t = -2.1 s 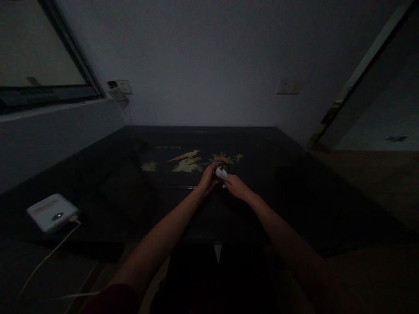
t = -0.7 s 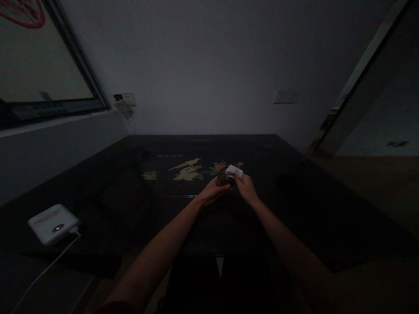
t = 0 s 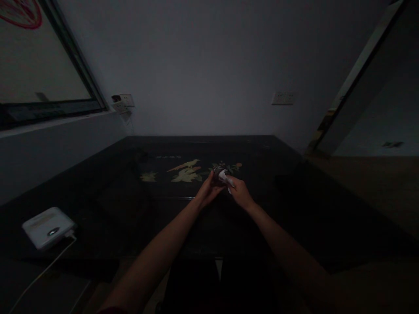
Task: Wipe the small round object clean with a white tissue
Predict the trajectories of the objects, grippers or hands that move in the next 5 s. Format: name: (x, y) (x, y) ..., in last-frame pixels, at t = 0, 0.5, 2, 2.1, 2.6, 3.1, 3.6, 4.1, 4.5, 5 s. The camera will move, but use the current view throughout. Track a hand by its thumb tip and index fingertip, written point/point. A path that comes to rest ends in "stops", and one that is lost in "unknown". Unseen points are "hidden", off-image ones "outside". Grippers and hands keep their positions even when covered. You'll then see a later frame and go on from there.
white tissue: (225, 177) (224, 179) (216, 181) (216, 181) (219, 182) (220, 186) (219, 183) (219, 183) (219, 182) (219, 188)
right hand: (227, 185)/(220, 177) (231, 186)/(218, 177) (216, 190)/(210, 182) (215, 189)/(210, 182) (222, 194)/(212, 185) (223, 189)/(214, 182) (220, 193)/(211, 188) (216, 191)/(210, 185) (223, 192)/(213, 185) (222, 188)/(215, 183)

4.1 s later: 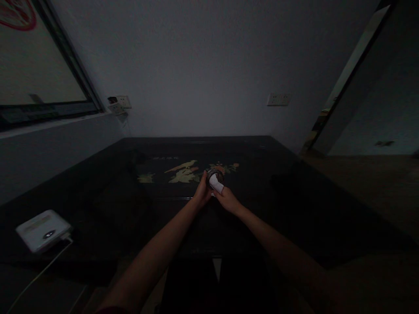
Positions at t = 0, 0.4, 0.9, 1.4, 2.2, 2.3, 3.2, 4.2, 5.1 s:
right hand: (213, 191)/(207, 186) (220, 192)/(210, 185) (219, 188)/(212, 183) (220, 193)/(210, 186) (214, 195)/(209, 185) (215, 196)/(210, 186) (226, 189)/(211, 184) (223, 191)/(212, 185) (216, 189)/(209, 184)

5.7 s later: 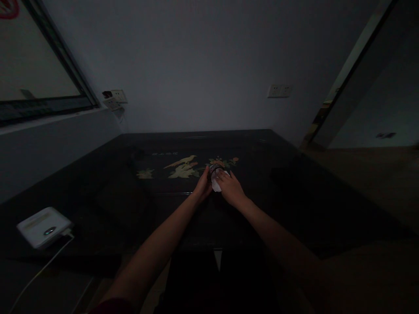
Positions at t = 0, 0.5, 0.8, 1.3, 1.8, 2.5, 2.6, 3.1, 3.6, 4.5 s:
right hand: (222, 185)/(213, 179) (215, 186)/(212, 179) (214, 181)/(210, 180) (217, 186)/(210, 181) (224, 185)/(212, 180) (218, 187)/(212, 181) (217, 186)/(211, 182) (216, 180)/(211, 173) (219, 187)/(211, 182) (221, 185)/(212, 180)

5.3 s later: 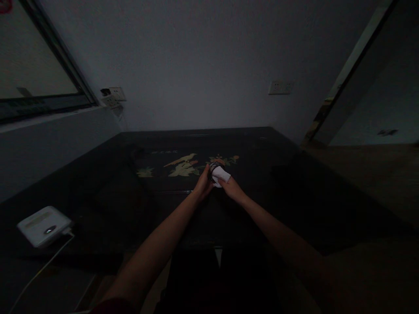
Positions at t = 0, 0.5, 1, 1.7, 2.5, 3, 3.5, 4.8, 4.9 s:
right hand: (217, 180)/(211, 173) (222, 184)/(212, 179) (222, 181)/(211, 178) (218, 184)/(211, 182) (223, 186)/(211, 176) (222, 184)/(213, 177) (223, 181)/(215, 182) (226, 174)/(221, 172) (229, 173)/(224, 169)

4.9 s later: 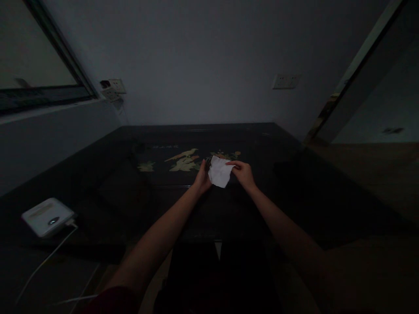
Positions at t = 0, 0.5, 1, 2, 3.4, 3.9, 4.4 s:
right hand: (231, 168)/(225, 165) (229, 171)/(224, 163) (227, 169)/(222, 166) (222, 172)/(216, 171) (214, 173)/(211, 172) (216, 179)/(211, 173) (221, 178)/(212, 172)

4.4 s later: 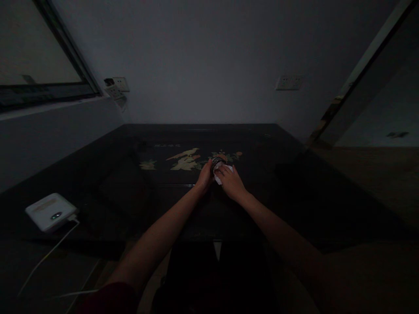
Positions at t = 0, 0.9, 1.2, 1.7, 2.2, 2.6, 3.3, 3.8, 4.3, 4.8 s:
white tissue: (221, 174) (219, 171) (221, 173) (222, 173) (220, 169) (218, 169) (223, 166) (223, 160) (223, 164) (222, 169)
left hand: (212, 159)/(219, 161) (211, 159)/(218, 161) (210, 159)/(219, 161) (211, 159)/(219, 161) (211, 160)/(218, 161) (210, 160)/(218, 161) (213, 158)/(220, 158) (222, 167)/(221, 163) (215, 160)/(221, 162) (212, 159)/(223, 163)
right hand: (221, 178)/(213, 172) (216, 174)/(212, 175) (221, 179)/(212, 174) (222, 179)/(213, 172) (217, 172)/(212, 171) (215, 176)/(211, 173) (221, 172)/(215, 169) (225, 165)/(219, 161) (224, 169)/(217, 166) (225, 175)/(215, 168)

